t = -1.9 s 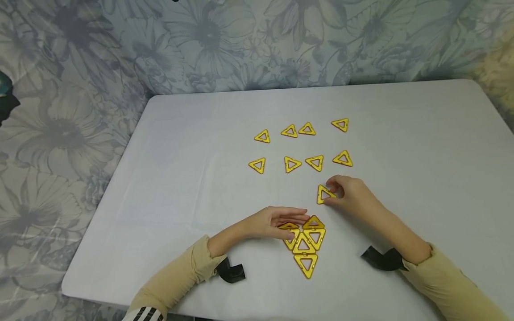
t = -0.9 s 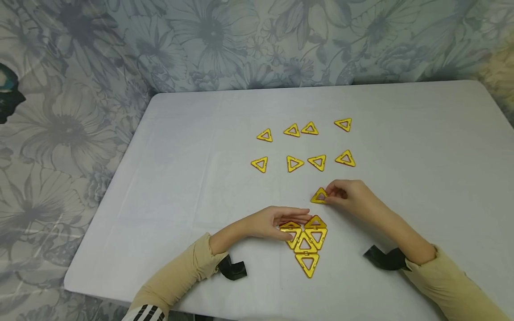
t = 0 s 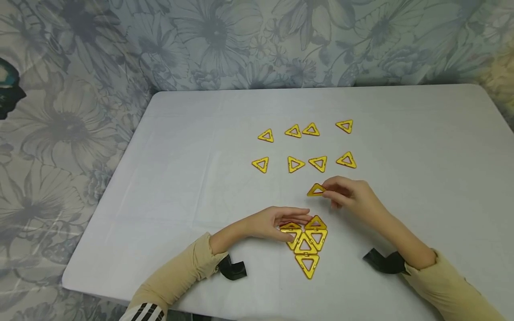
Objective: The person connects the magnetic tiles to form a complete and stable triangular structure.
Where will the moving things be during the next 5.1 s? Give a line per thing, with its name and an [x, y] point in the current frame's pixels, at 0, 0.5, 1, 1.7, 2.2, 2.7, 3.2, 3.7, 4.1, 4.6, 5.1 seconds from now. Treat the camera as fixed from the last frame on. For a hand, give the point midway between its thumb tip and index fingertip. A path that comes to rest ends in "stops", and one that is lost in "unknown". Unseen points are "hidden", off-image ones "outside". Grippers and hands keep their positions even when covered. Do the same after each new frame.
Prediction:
yellow magnetic tile structure: [305, 243] [305, 244] [305, 244] [305, 243] [305, 238] [303, 218] stops
yellow triangular magnetic tile: [317, 191] [308, 210] [305, 218] [303, 221] [304, 217] [300, 200] [299, 199] [299, 198] stops
left hand: [310, 226] [308, 226] [308, 226] [308, 227] [308, 221] [302, 204] stops
right hand: [330, 195] [323, 212] [318, 220] [316, 222] [317, 216] [313, 199] [312, 198] [313, 200] [315, 199] [356, 186] [366, 199]

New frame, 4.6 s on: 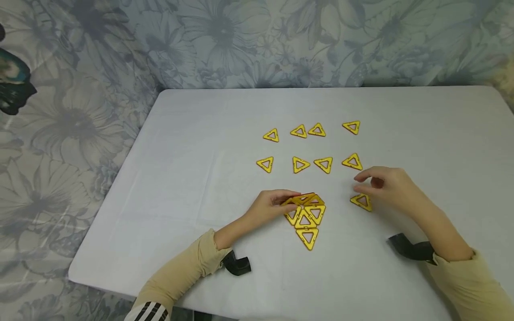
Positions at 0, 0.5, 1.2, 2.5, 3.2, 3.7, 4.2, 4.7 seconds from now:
yellow triangular magnetic tile: [362, 201] [363, 200] [365, 192] [340, 184] [311, 180] [308, 188] [308, 189] [299, 186]
right hand: [363, 188] [373, 202] [375, 195] [355, 187] [323, 181] [320, 187] [318, 189] [312, 184]

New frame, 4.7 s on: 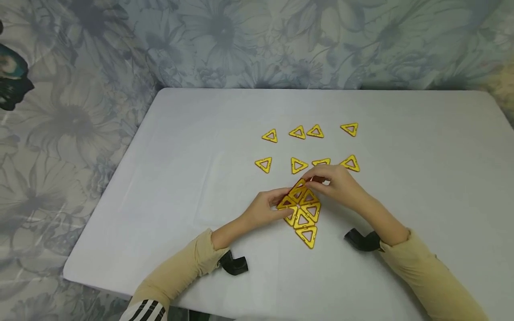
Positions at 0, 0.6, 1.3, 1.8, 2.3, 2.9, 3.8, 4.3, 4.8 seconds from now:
yellow magnetic tile structure: [301, 217] [301, 213] [304, 212] [305, 210] [307, 208] [303, 204] [295, 198] stops
yellow triangular magnetic tile: [299, 195] [295, 194] [299, 193] [298, 193] [298, 193] [292, 191] [280, 189] stops
yellow triangular magnetic tile: [299, 186] [294, 187] [298, 186] [296, 184] [296, 188] [289, 186] [276, 185] stops
left hand: [301, 201] [301, 200] [305, 200] [304, 200] [303, 197] [299, 192] [290, 186] stops
right hand: [311, 184] [306, 184] [326, 228] [326, 235] [329, 226] [328, 220] [322, 206] [330, 168] [330, 176]

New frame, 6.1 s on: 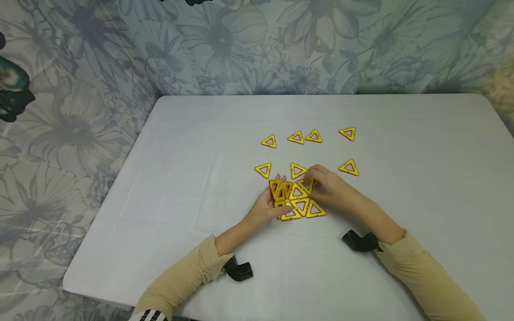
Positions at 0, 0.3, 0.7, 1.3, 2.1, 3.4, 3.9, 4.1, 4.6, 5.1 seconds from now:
yellow triangular magnetic tile: [349, 168] [349, 168] [349, 168] [349, 168] hidden [349, 168] [348, 168] [343, 172] [336, 182] [330, 192]
right hand: [313, 189] [312, 189] [311, 188] [310, 189] [328, 175] [355, 168] [355, 169] [353, 170] [350, 180] [344, 192]

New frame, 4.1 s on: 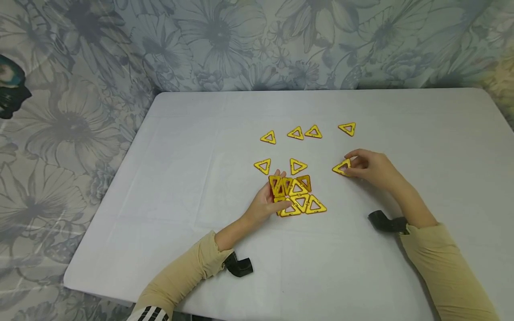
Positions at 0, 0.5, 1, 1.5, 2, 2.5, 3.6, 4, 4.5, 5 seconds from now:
yellow triangular magnetic tile: [343, 168] [336, 178] [330, 188] [324, 197] stops
right hand: [353, 166] [350, 175] [344, 187] [339, 195] [334, 197] [330, 200] [309, 159] [304, 168] [308, 170] [309, 167]

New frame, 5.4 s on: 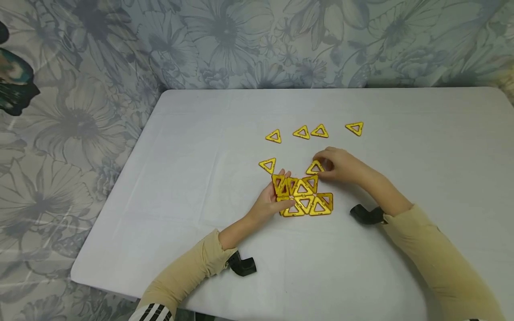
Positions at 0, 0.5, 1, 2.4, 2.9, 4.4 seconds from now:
yellow triangular magnetic tile: [316, 169] [326, 175] [327, 180] [323, 183] stops
right hand: [322, 168] [332, 176] [333, 182] [324, 186] [322, 185] [319, 185]

